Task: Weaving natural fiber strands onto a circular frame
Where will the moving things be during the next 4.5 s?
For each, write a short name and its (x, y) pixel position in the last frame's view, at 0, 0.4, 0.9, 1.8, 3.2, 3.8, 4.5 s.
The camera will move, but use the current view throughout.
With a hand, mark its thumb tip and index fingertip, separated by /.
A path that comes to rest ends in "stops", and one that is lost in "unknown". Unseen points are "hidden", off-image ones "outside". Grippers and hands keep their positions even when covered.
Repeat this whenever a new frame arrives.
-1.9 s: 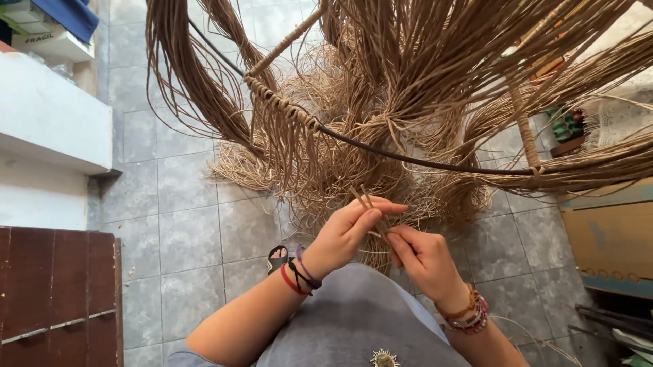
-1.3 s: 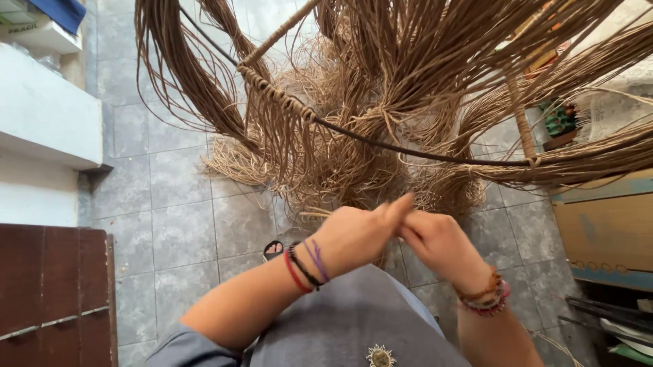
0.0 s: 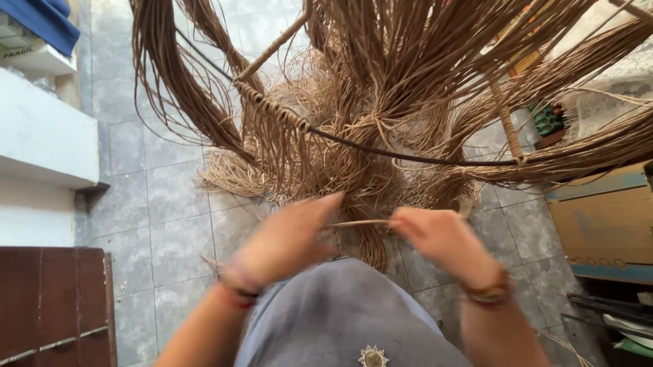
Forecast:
tan fiber strand: (362, 222) (360, 217) (360, 212) (350, 209) (395, 180) (381, 187) (374, 189)
left hand: (334, 250)/(345, 194) (317, 236)/(329, 210) (316, 204)/(315, 205) (307, 264)/(318, 246) (396, 162)/(396, 153) (368, 222)/(359, 219) (355, 231)/(353, 223)
right hand: (395, 225)/(397, 227) (396, 220)/(401, 223) (402, 218)/(395, 219) (397, 209)/(382, 194) (399, 184)/(406, 180) (377, 196)/(383, 191) (378, 188)/(381, 179)

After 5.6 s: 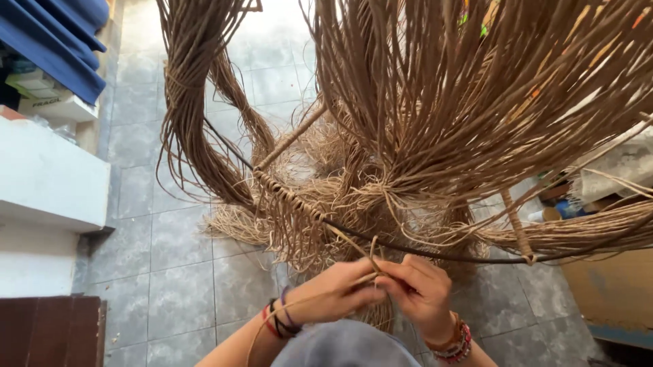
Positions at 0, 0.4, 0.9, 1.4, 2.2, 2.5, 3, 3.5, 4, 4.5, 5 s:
tan fiber strand: (373, 265) (365, 270) (359, 257) (364, 259) (356, 244) (359, 245) (355, 238) (356, 234) (337, 235) hidden hidden
left hand: (384, 295)/(387, 282) (341, 289)/(364, 273) (330, 280)/(351, 253) (312, 194)/(317, 233) (316, 300)/(344, 308) (320, 256)/(335, 239) (349, 238)/(367, 237) (358, 239)/(362, 253) (335, 253)/(337, 236) (396, 327)/(369, 313) outside
right hand: (378, 279)/(377, 260) (366, 276)/(371, 261) (358, 270)/(363, 262) (374, 260)/(373, 271) (376, 262)/(359, 245) (350, 254)/(347, 268) (370, 239)/(361, 223) (369, 241)/(376, 237) (374, 244)/(380, 240) (404, 348)/(414, 316) outside

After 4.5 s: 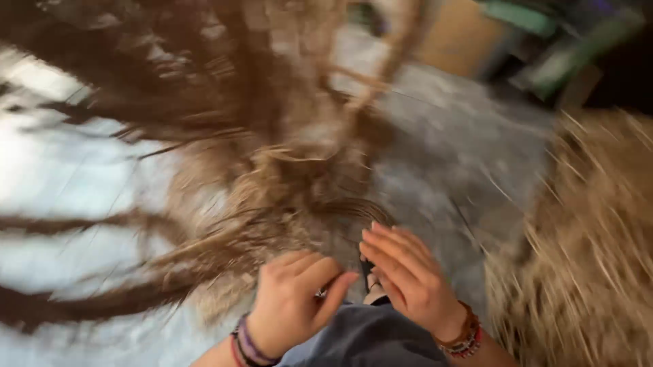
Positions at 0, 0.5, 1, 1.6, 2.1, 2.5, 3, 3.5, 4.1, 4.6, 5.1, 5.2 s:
left hand: (355, 274)/(333, 285) outside outside outside outside outside outside outside outside outside outside outside
right hand: (377, 270)/(362, 244) outside outside outside outside outside outside outside outside outside outside outside

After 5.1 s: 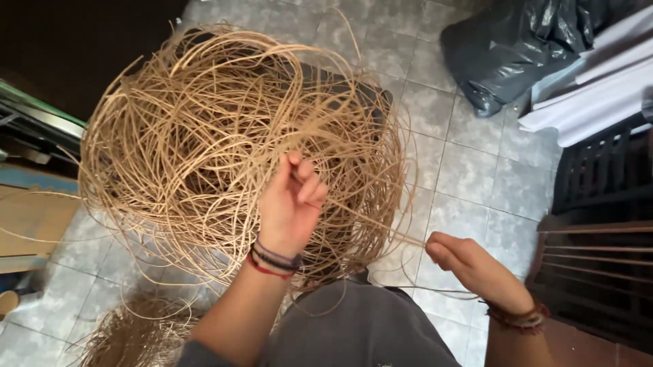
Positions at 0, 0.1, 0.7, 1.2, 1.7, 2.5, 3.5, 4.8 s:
tan fiber strand: (377, 224) (386, 230) (356, 238) outside outside outside outside outside
left hand: (284, 156)/(297, 161) (245, 158)/(266, 161) (379, 276)/(387, 276) outside/(310, 363) outside outside outside outside
right hand: (429, 246)/(443, 265) (429, 233)/(434, 253) (351, 239)/(357, 247) outside outside outside outside outside

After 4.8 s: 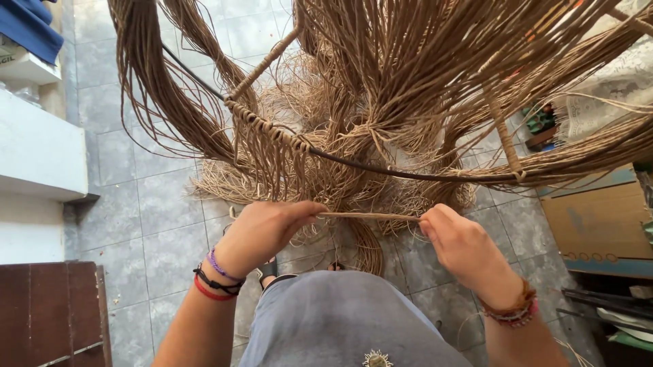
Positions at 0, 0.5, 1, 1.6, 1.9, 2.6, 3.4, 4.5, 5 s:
tan fiber strand: (369, 216) (372, 183) (392, 180) (405, 192) (392, 192) (378, 199) (378, 200) (360, 193) (355, 197)
left hand: (314, 219)/(322, 212) (362, 255)/(360, 246) (368, 178)/(369, 172) (403, 194)/(408, 181) (392, 227)/(386, 223) (384, 216)/(379, 194) (386, 255)/(371, 257) (377, 215)/(377, 228) (353, 238)/(348, 231)
right hand: (423, 225)/(426, 230) (400, 193)/(394, 175) (393, 187)/(401, 155) (402, 206)/(403, 206) (397, 213)/(394, 206) (386, 211)/(387, 205) (392, 203)/(387, 192) (378, 208)/(368, 193) (375, 206)/(364, 189)

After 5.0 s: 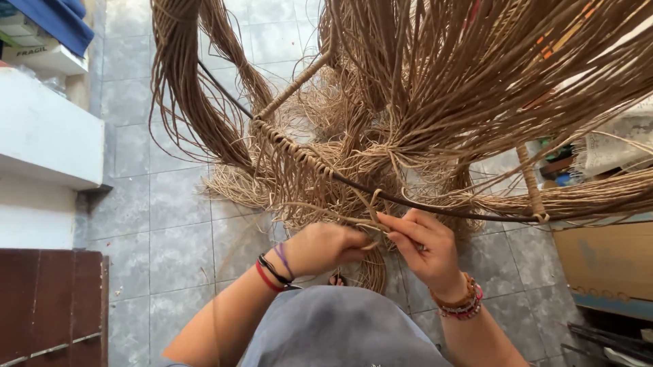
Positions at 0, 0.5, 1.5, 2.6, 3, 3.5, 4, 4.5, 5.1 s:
tan fiber strand: (369, 218) (369, 216) (362, 209) (355, 201) (353, 192) hidden hidden hidden hidden
left hand: (363, 258)/(359, 251) (375, 252)/(376, 249) (307, 123)/(307, 164) (352, 256)/(334, 264) (335, 223)/(350, 214) (317, 262)/(337, 263) outside outside outside
right hand: (390, 230)/(379, 213) (385, 234)/(374, 219) (375, 235)/(380, 245) (363, 204)/(393, 213) (355, 192)/(402, 217) (349, 239)/(367, 210) outside outside outside

